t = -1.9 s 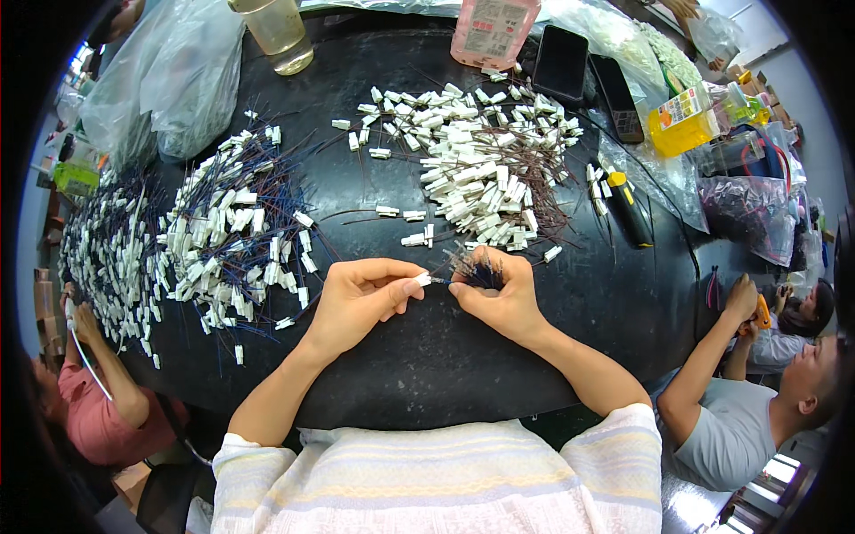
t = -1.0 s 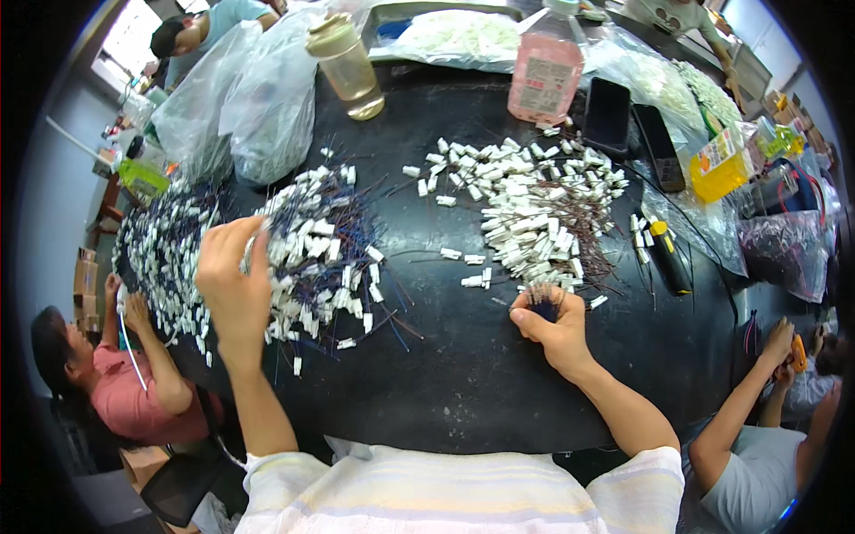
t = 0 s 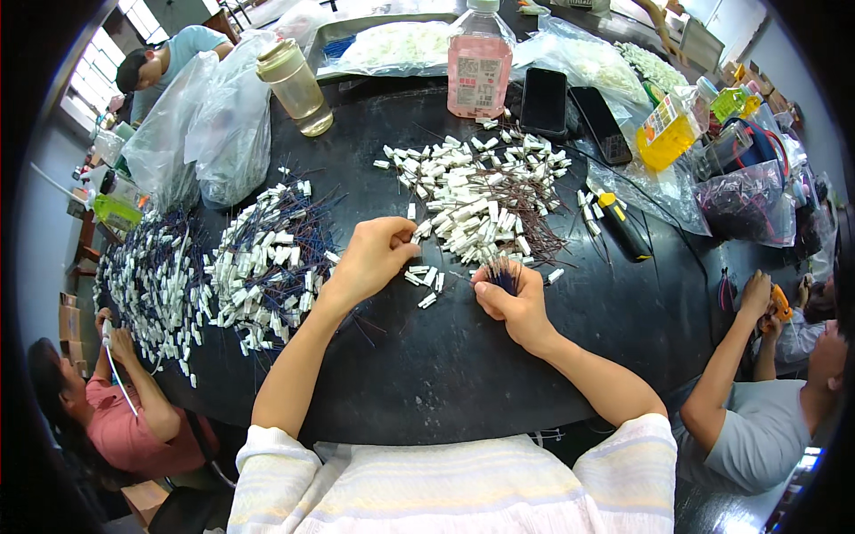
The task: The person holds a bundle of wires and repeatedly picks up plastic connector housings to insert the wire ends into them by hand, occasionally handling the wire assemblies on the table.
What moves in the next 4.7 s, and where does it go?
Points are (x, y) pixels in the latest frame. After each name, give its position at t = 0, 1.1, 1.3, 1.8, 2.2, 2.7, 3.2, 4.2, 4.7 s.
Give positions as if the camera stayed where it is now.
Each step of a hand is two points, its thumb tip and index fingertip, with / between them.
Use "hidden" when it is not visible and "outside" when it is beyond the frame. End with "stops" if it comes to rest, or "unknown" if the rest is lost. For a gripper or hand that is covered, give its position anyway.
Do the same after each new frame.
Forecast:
bundle of dark blue wires: (502, 278) (490, 300) (483, 305) (496, 286) (481, 281) (493, 284) (485, 297) (484, 299) (478, 301)
white connector with brown wire: hidden (437, 312) (442, 314) (267, 256) hidden hidden hidden hidden hidden
white connector with brown wire: (413, 279) (413, 279) (413, 279) (413, 279) (412, 278) (411, 278) (430, 299) (445, 310) (446, 307)
left hand: (412, 245)/(415, 230) (427, 319)/(435, 305) (430, 320)/(441, 307) (266, 272)/(270, 251) (401, 285)/(408, 272) (408, 283)/(408, 271) (418, 293)/(425, 293) (438, 311)/(443, 308) (438, 307)/(440, 304)
right hand: (478, 285)/(476, 284) (466, 311)/(471, 307) (463, 317)/(463, 311) (474, 294)/(475, 289) (469, 288)/(471, 288) (471, 292)/(476, 294) (460, 305)/(469, 306) (462, 313)/(466, 309) (458, 312)/(459, 308)

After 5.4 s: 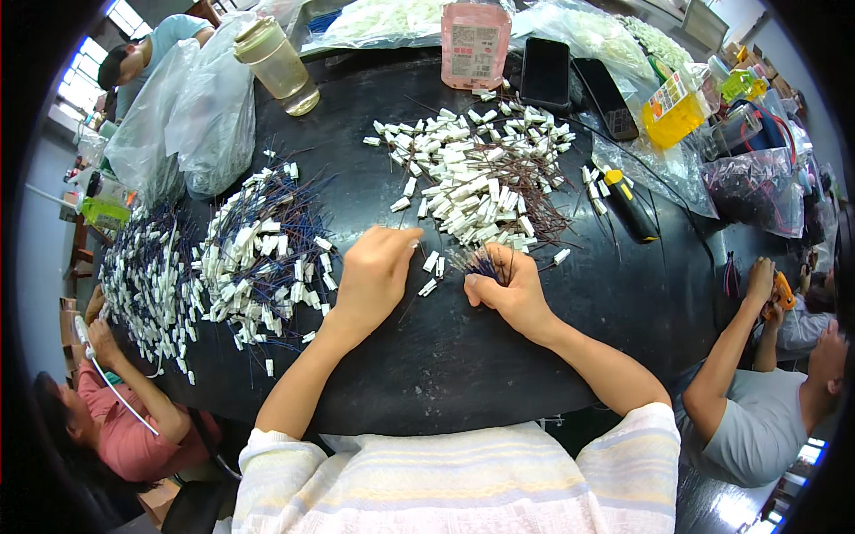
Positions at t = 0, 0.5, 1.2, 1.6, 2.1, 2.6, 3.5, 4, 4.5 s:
bundle of dark blue wires: (484, 267) (485, 278) (483, 280) (484, 278) (486, 273) (483, 272) (482, 286) (484, 276) (488, 273)
white connector with brown wire: (414, 242) (431, 284) (428, 282) (441, 286) (447, 288) (413, 252) (442, 288) hidden hidden
white connector with brown wire: (399, 204) (399, 204) (399, 204) (399, 204) (399, 204) (399, 204) (399, 204) (399, 204) (413, 255)
left hand: (414, 254)/(418, 235) (418, 274)/(416, 275) (414, 274)/(412, 275) (426, 282)/(423, 283) (434, 284)/(430, 291) (413, 263)/(413, 254) (431, 274)/(433, 288) (424, 257)/(427, 263) (414, 261)/(411, 250)
right hand: (469, 278)/(476, 280) (462, 294)/(467, 290) (467, 297)/(466, 291) (465, 291)/(467, 287) (463, 286)/(467, 283) (465, 282)/(464, 281) (461, 294)/(464, 287) (461, 287)/(464, 277) (466, 282)/(470, 276)

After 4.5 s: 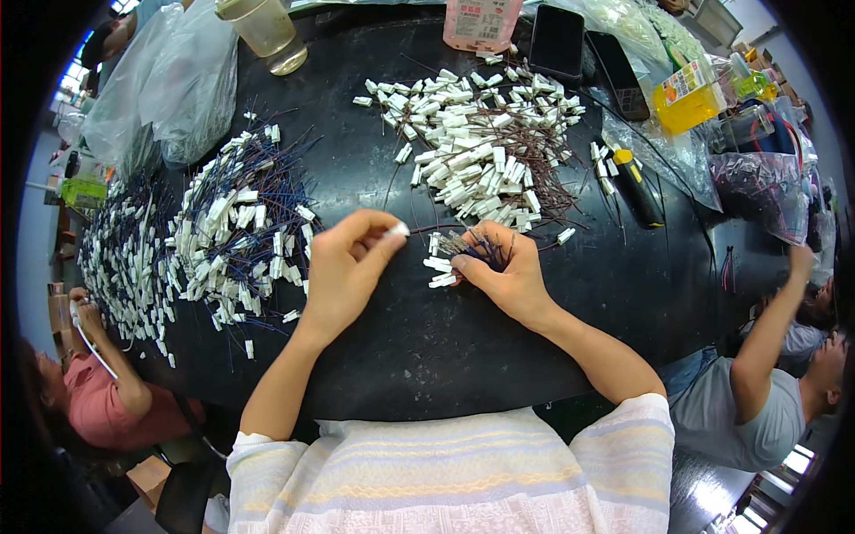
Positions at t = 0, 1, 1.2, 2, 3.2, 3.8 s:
bundle of dark blue wires: (481, 251) (477, 264) (476, 265) (478, 259) (496, 243) (482, 268)
white connector with brown wire: (399, 230) (394, 234) (394, 234) (407, 250) (464, 253) (455, 267)
left hand: (400, 236)/(397, 224) (416, 279)/(427, 264) (415, 280)/(427, 267) (396, 259)/(403, 245) (414, 273)/(420, 257) (420, 270)/(423, 262)
right hand: (457, 260)/(461, 254) (452, 275)/(456, 267) (450, 276)/(454, 273) (454, 273)/(461, 268) (468, 257)/(457, 253) (446, 291)/(443, 269)

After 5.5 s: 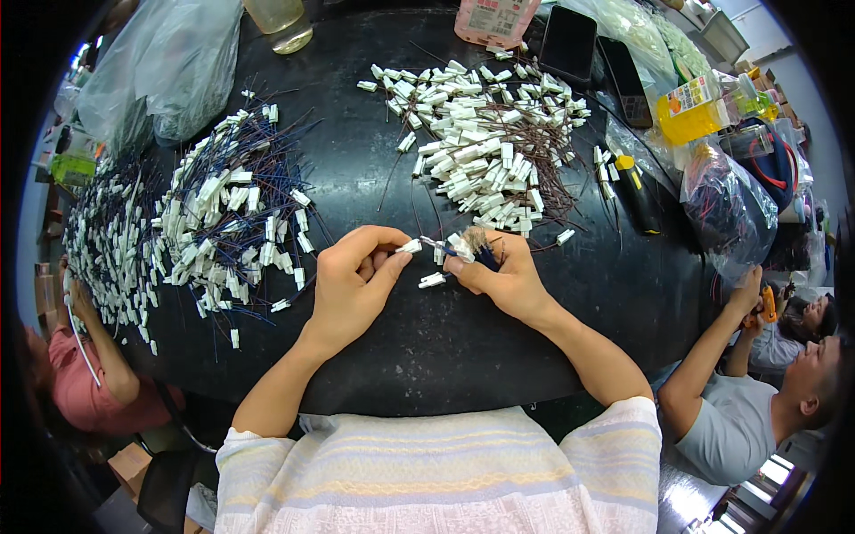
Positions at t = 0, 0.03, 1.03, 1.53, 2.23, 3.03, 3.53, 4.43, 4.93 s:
bundle of dark blue wires: (484, 252) (483, 252) (489, 248) (486, 257) (523, 230) (485, 263) (499, 236) (528, 229) (494, 257)
white connector with brown wire: (460, 246) (459, 247) (465, 242) (459, 248) (503, 218) (450, 266) (161, 205) hidden hidden
white connector with brown wire: (410, 247) (411, 248) (415, 259) (432, 267) (253, 233) hidden hidden hidden hidden
white connector with brown wire: (432, 280) (432, 280) (432, 280) (432, 280) (432, 280) (432, 280) (432, 280) (425, 264) (421, 255)
left hand: (400, 257)/(399, 245) (402, 257)/(401, 245) (408, 268)/(410, 253) (423, 272)/(423, 260) (270, 230)/(261, 218) (445, 276)/(454, 250) (167, 220)/(162, 188) (458, 248)/(455, 235) (411, 264)/(414, 252)
right hand: (451, 267)/(453, 263) (450, 270)/(452, 266) (453, 265)/(458, 255) (449, 267)/(451, 258) (481, 239)/(482, 234) (448, 280)/(448, 268) (474, 244)/(459, 249) (499, 231)/(501, 235) (462, 265)/(472, 262)

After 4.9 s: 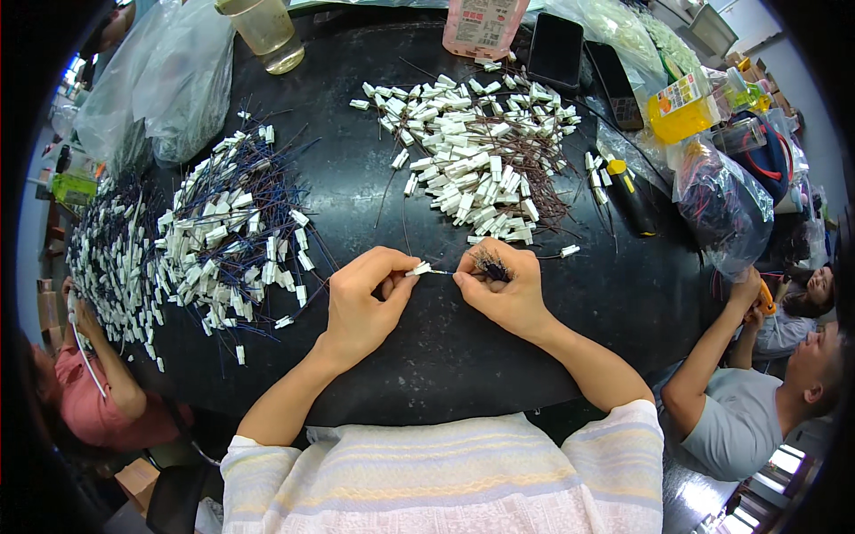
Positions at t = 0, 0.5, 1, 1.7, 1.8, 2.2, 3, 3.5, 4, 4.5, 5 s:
bundle of dark blue wires: (490, 268) (481, 280) (488, 244) (492, 262) (491, 264) (479, 262) (468, 263) (491, 250) (488, 252) (487, 257) (493, 257)
white connector with brown wire: (419, 268) (436, 281) hidden hidden hidden hidden hidden hidden hidden hidden hidden
white connector with brown wire: hidden hidden hidden (411, 259) (417, 266) (425, 275) (420, 265) hidden hidden hidden hidden
white connector with brown wire: (399, 159) (399, 159) (399, 159) (399, 159) (399, 159) (399, 159) (399, 159) (400, 157) (415, 248) (415, 257) (415, 249)
left hand: (410, 278)/(412, 266) (424, 283)/(425, 276) (278, 212)/(288, 177) (412, 269)/(406, 251) (419, 276)/(413, 258) (424, 284)/(419, 270) (408, 264)/(408, 263) (396, 173)/(395, 155) (417, 242)/(413, 241) (416, 237)/(397, 251) (408, 229)/(394, 245)
right hand: (460, 277)/(469, 274) (454, 285)/(457, 279) (475, 258)/(473, 245) (462, 270)/(465, 264) (458, 276)/(464, 268) (454, 276)/(462, 271) (455, 272)/(460, 267) (461, 256)/(462, 256) (457, 264)/(463, 264) (455, 274)/(462, 270) (459, 264)/(463, 265)

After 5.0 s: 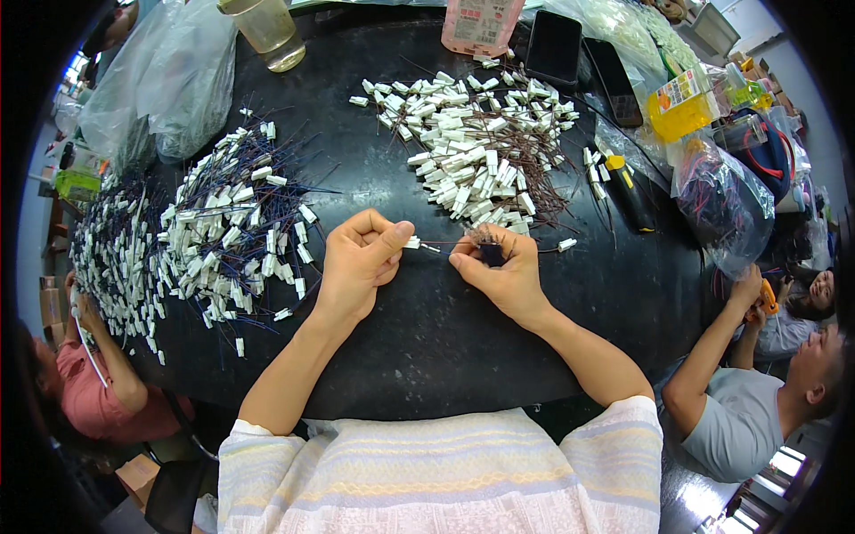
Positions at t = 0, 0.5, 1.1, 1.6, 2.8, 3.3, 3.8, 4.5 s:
bundle of dark blue wires: (489, 250) (477, 254) (480, 230) (473, 244) (483, 237) (475, 240) (470, 253) (470, 256)
white connector with brown wire: (412, 242) (430, 254) hidden hidden hidden hidden hidden hidden
white connector with brown wire: (358, 100) (358, 100) (385, 176) (411, 247) hidden hidden hidden hidden
white connector with brown wire: hidden hidden hidden (385, 130) (385, 130) (384, 196) (412, 254) (431, 263)
left hand: (405, 221)/(391, 238) (428, 238)/(414, 252) (352, 113)/(358, 97) (408, 252)/(408, 242) (315, 199)/(321, 185) (383, 200)/(378, 192) (409, 260)/(403, 251) (427, 269)/(422, 264)
right hand: (455, 257)/(459, 258) (448, 263)/(451, 260) (468, 239)/(467, 237) (450, 255)/(456, 253) (465, 245)/(455, 246) (457, 250)/(459, 246) (447, 266)/(456, 254) (449, 267)/(453, 262)

